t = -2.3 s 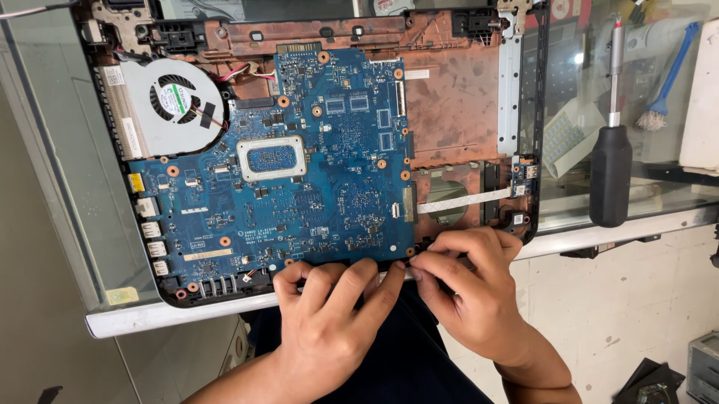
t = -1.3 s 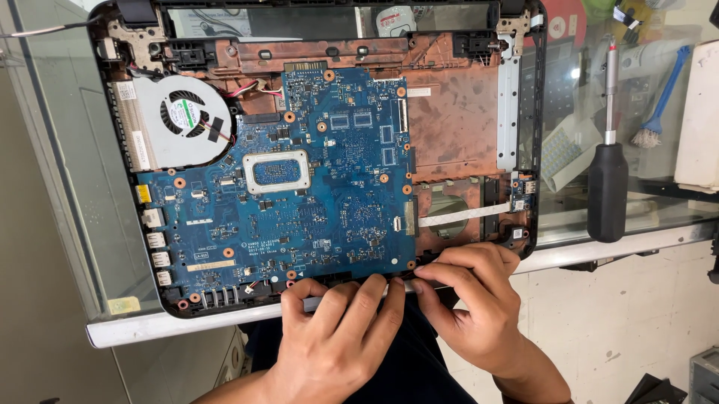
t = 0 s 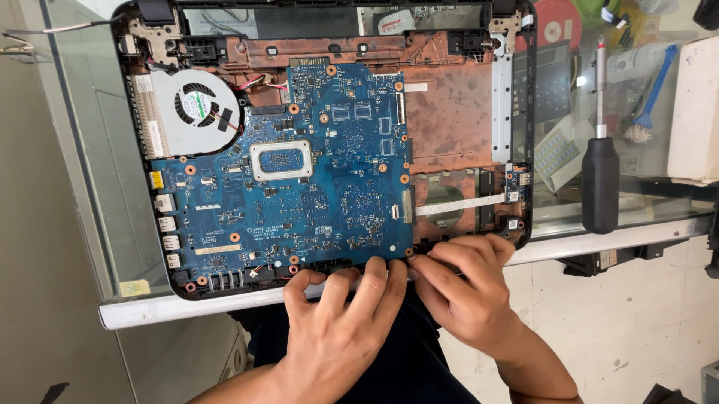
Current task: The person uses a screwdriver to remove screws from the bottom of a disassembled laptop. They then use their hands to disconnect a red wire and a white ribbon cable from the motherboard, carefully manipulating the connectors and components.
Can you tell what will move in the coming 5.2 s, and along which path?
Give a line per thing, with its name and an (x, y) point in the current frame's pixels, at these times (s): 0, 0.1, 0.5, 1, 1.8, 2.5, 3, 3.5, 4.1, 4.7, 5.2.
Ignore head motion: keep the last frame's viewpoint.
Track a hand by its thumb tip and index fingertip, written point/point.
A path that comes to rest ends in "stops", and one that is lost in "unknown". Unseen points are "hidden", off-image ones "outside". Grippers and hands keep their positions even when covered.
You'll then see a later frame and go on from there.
thin red and black wire: (407, 269) (407, 270) (411, 266) (386, 267) (354, 274) (365, 273) (378, 270) (374, 270) (380, 270) (376, 270) (367, 273)
left hand: (375, 281)/(393, 262) (382, 281)/(393, 262) (376, 284)/(394, 265) (344, 272)/(369, 285) (321, 287)/(330, 280) (334, 278)/(338, 281) (346, 285)/(354, 279) (348, 288)/(358, 278) (342, 294)/(361, 267) (335, 289)/(359, 269) (325, 295)/(342, 283)
right hand: (413, 265)/(412, 258) (415, 264)/(415, 257) (432, 265)/(420, 260) (459, 277)/(450, 264) (378, 271)/(378, 269) (395, 265)/(391, 267) (408, 267)/(410, 264) (396, 266)/(389, 267) (395, 269)/(394, 261) (388, 270)/(390, 263) (390, 271)/(397, 266)

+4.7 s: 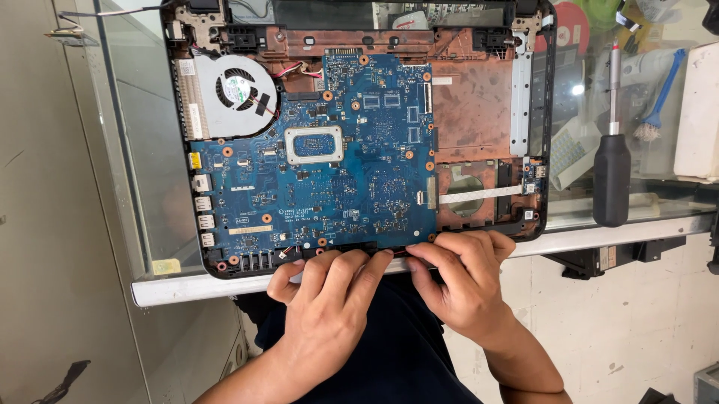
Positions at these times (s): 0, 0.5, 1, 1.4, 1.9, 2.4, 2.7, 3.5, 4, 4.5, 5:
thin red and black wire: (399, 254) (393, 255) (382, 253) (362, 259) (363, 259) (352, 258) (340, 260) (333, 264) (355, 255) (383, 253) (362, 252)
left hand: (361, 270)/(384, 252) (354, 273)/(370, 263) (359, 272)/(371, 257) (314, 272)/(327, 264) (324, 265)/(332, 260) (323, 266)/(328, 259) (299, 272)/(299, 274) (277, 266)/(263, 264) (275, 258)/(275, 265) (363, 273)/(370, 270) (299, 250)/(276, 233)
right hand: (410, 255)/(412, 247) (412, 255)/(419, 250) (391, 265)/(387, 258) (396, 249)/(392, 255) (392, 251)/(381, 260) (367, 255)/(362, 261) (357, 258)/(356, 256) (348, 233)/(343, 205) (490, 185)/(493, 173) (497, 243)/(489, 243) (512, 224)/(506, 215)

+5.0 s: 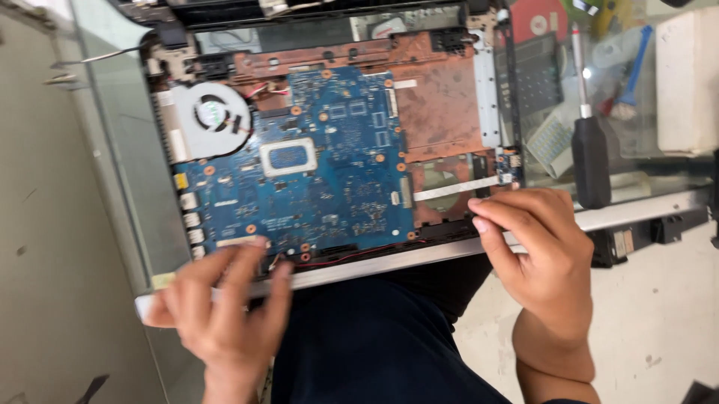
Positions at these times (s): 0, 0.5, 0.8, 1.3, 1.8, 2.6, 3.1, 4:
blue laptop motherboard: (309, 174) (309, 174) (309, 174) (310, 175) (330, 168) (318, 175) (309, 174) (331, 166)
left hand: (282, 256)/(257, 242) (227, 258)/(170, 232) (238, 265)/(189, 235) (239, 264)/(197, 231) (217, 267)/(155, 231) (268, 267)/(207, 230) (416, 258)/(424, 181) (452, 260)/(443, 171)
right hand: (482, 215)/(475, 206) (423, 207)/(417, 199) (396, 103)/(387, 59) (390, 87)/(376, 73) (403, 87)/(392, 68) (395, 88)/(404, 70) (422, 122)/(408, 77) (466, 191)/(464, 202)

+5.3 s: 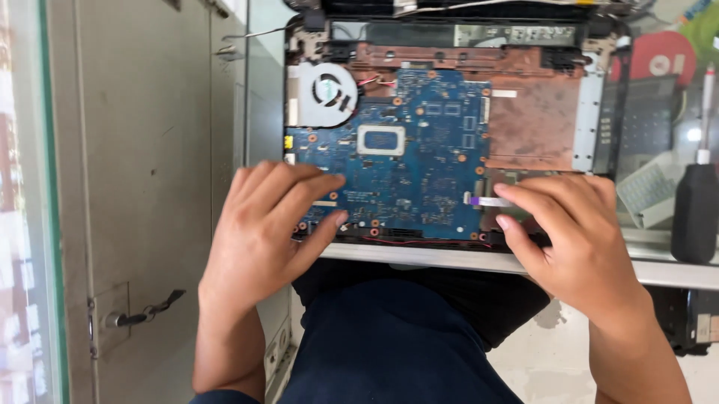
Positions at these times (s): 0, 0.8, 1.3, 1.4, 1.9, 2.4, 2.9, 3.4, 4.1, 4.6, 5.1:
white ribbon cable: (494, 202) (533, 202) stops
thin red and black wire: (410, 242) (410, 242) (392, 241) (391, 241) (388, 241) (384, 240) (407, 241) (407, 241) (407, 241) (407, 241) (386, 241)
small pink rubber grommet: (374, 232) (374, 232) (374, 232) (374, 232) (374, 232) (374, 232) (374, 232) (374, 232) (394, 278) (419, 249) (402, 238)
left hand: (344, 210)/(339, 183) (324, 225)/(329, 224) (322, 219)/(337, 219) (326, 215)/(338, 218) (327, 221)/(342, 223) (337, 218)/(342, 221) (309, 222)/(299, 213) (293, 195)/(291, 178) (378, 275)/(381, 272) (348, 237)/(350, 205) (334, 218)/(344, 218)
right hand: (505, 212)/(503, 193) (453, 239)/(440, 237) (419, 243)/(397, 224) (416, 246)/(396, 225) (403, 232)/(400, 216) (399, 232)/(396, 211) (464, 220)/(454, 215) (448, 245)/(440, 238) (396, 280)/(392, 264) (413, 249)/(413, 244) (395, 232)/(394, 232)

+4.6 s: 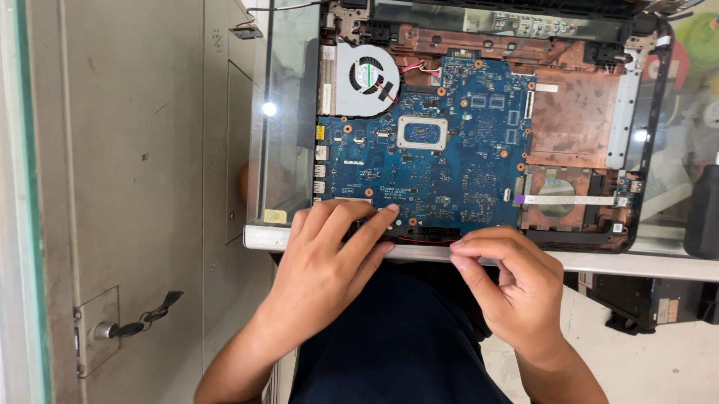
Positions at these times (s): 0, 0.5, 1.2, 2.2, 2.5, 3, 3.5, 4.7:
thin red and black wire: (433, 242) (417, 243) (407, 243) stops
small pink rubber grommet: (454, 251) (434, 239) (416, 237) (413, 234) (415, 234) (415, 234) (411, 234) (408, 230)
left hand: (389, 242)/(394, 208) (374, 222)/(385, 222) stops
right hand: (456, 253)/(457, 248) (436, 235)/(434, 235) (419, 234)/(416, 230) (419, 236)/(415, 232) (416, 236)/(417, 230) (416, 236)/(419, 233) (419, 238)/(419, 233) (424, 239)/(432, 236)

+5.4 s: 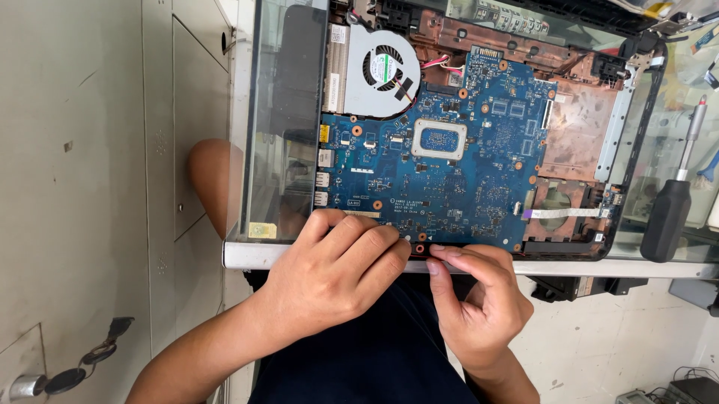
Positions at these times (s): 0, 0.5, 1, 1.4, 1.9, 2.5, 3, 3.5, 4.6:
thin red and black wire: (418, 257) (426, 253) (431, 252) (444, 254) (438, 246) (458, 251) (499, 287) stops
left hand: (401, 242)/(403, 242) (404, 241)/(404, 241) (399, 243)/(401, 242) (396, 245)/(400, 242) (405, 245)/(405, 251) (414, 246)/(418, 248) (321, 263)/(333, 247) (326, 278)/(353, 248) (323, 292)/(341, 252)
right hand: (435, 258)/(452, 257) (428, 265)/(424, 254) (426, 268)/(423, 248) (431, 278)/(429, 246) (432, 275)/(421, 250) (434, 277)/(421, 257) (519, 274)/(508, 261) (471, 259)/(466, 236) (374, 282)/(361, 257)

